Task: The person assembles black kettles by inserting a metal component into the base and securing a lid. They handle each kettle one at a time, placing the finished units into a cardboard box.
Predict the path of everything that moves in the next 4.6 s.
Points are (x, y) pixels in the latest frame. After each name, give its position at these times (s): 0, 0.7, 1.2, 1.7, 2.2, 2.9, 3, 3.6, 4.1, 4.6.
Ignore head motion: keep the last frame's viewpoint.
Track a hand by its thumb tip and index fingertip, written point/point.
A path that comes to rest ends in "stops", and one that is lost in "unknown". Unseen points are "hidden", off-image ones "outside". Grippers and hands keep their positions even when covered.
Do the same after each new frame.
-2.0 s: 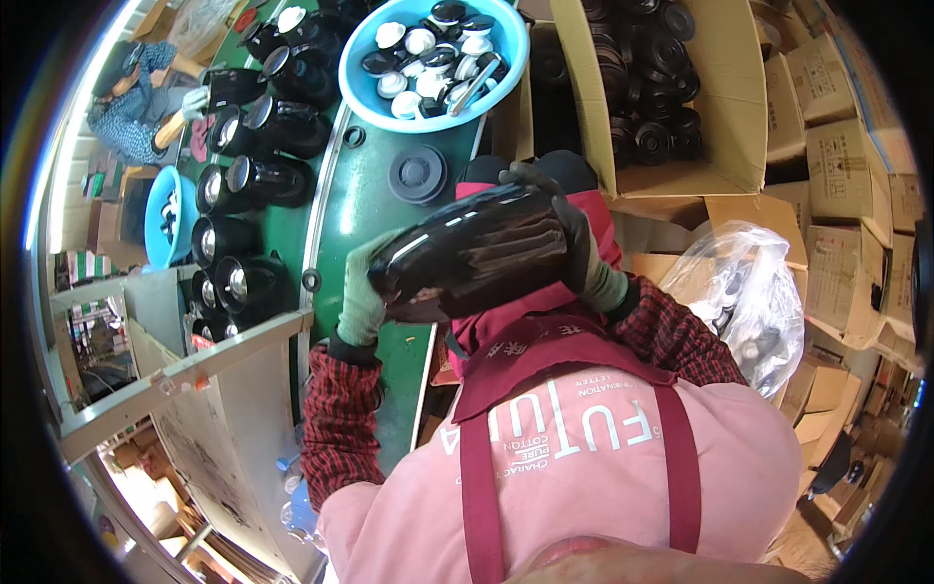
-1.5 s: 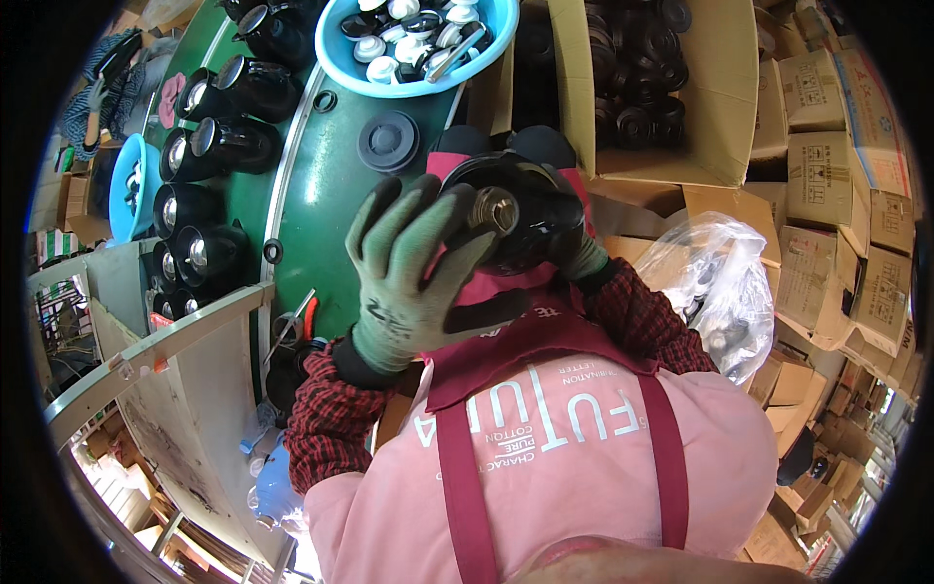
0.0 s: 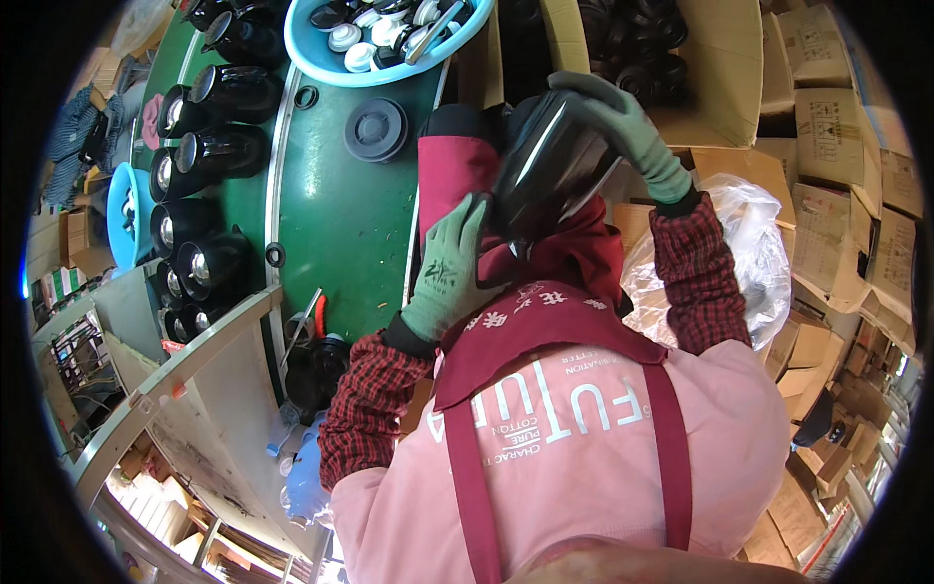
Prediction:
black kettle: (552, 168) (491, 171) (510, 166) (524, 173) (502, 196) (481, 209) (469, 225) (471, 219) (490, 215) (506, 194)
metal T-handle tool: (433, 34) (419, 40) (504, 139) (503, 134) (499, 150) (463, 164) (445, 190) (453, 188) (459, 186) (430, 30)
left hand: (517, 272)/(476, 188) (508, 226)/(487, 170) (481, 151)/(470, 135) (492, 147)/(472, 138) (464, 119)/(475, 113) (453, 174)/(448, 164) (469, 208)/(480, 187) (477, 189)/(461, 192) (440, 184)/(460, 154) (515, 239)/(499, 170)
right hand: (565, 123)/(544, 103) (455, 27)/(434, 9) (523, 152)/(500, 130) (516, 137)/(482, 112) (525, 203)/(511, 206) (399, 148)/(401, 150) (390, 171)/(386, 162) (403, 166)/(392, 158) (466, 172)/(493, 160) (447, 16)/(460, 5)

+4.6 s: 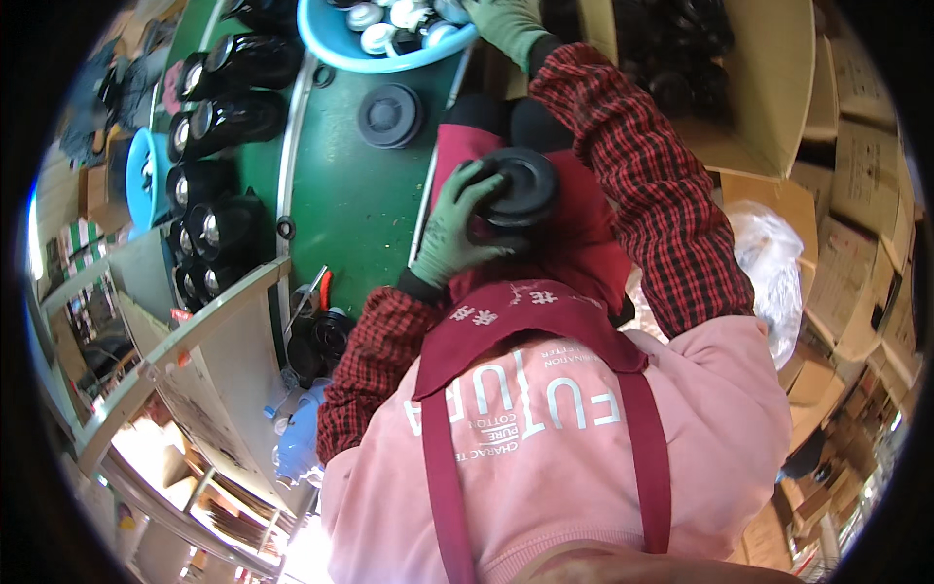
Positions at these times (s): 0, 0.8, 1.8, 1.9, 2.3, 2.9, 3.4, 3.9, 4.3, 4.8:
black kettle: (511, 200) (344, 197) (345, 200) (341, 200) (308, 221) (336, 198) (330, 201) (341, 195) (348, 195) (321, 198)
black and white kettle lid: hidden hidden outside outside (310, 195) (312, 199) (307, 206) (313, 191) (326, 186) (282, 188)
left hand: (513, 248)/(502, 177) (306, 212)/(300, 200) (377, 222)/(348, 200) (375, 223)/(340, 199) (348, 238)/(277, 204) (336, 226)/(299, 177) (316, 230)/(299, 166) (348, 205)/(321, 154) (329, 217)/(336, 173) (296, 225)/(303, 166)
right hand: (466, 2)/outside (379, 218)/(367, 162) outside outside (324, 208)/(320, 178) (372, 211)/(359, 169) (370, 211)/(356, 170) (374, 205)/(362, 167) (378, 197)/(363, 166) (364, 198)/(345, 155)

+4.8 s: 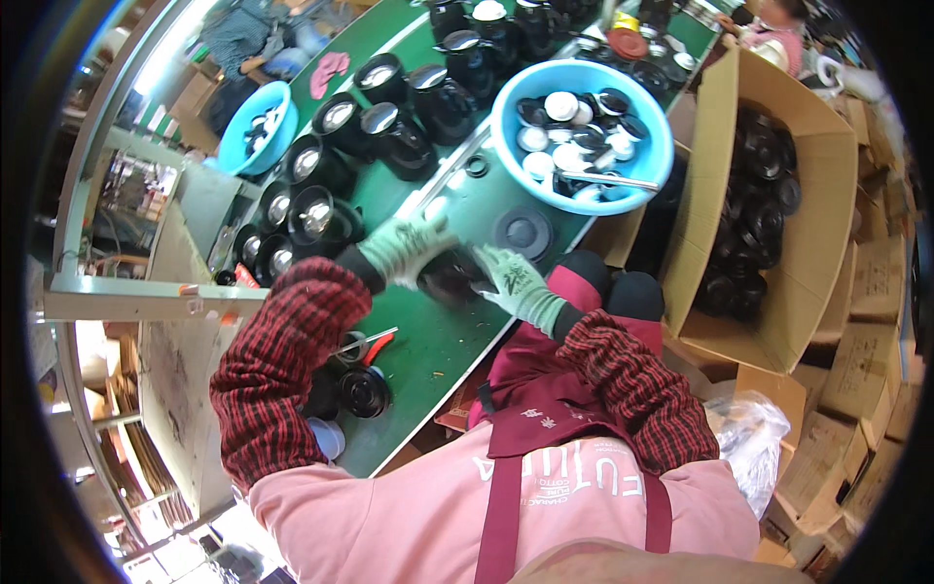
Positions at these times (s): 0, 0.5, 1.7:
black kettle: (450, 273) (366, 190) (381, 197)
black and white kettle lid: (430, 245) (340, 171) (351, 177)
black kettle: (325, 220) (325, 220) (531, 356)
left hand: (412, 281)/(450, 237) (329, 189)/(355, 149) (476, 381)/(470, 327)
right hand: (476, 292)/(479, 248) (495, 313)/(494, 283) (570, 365)/(571, 336)

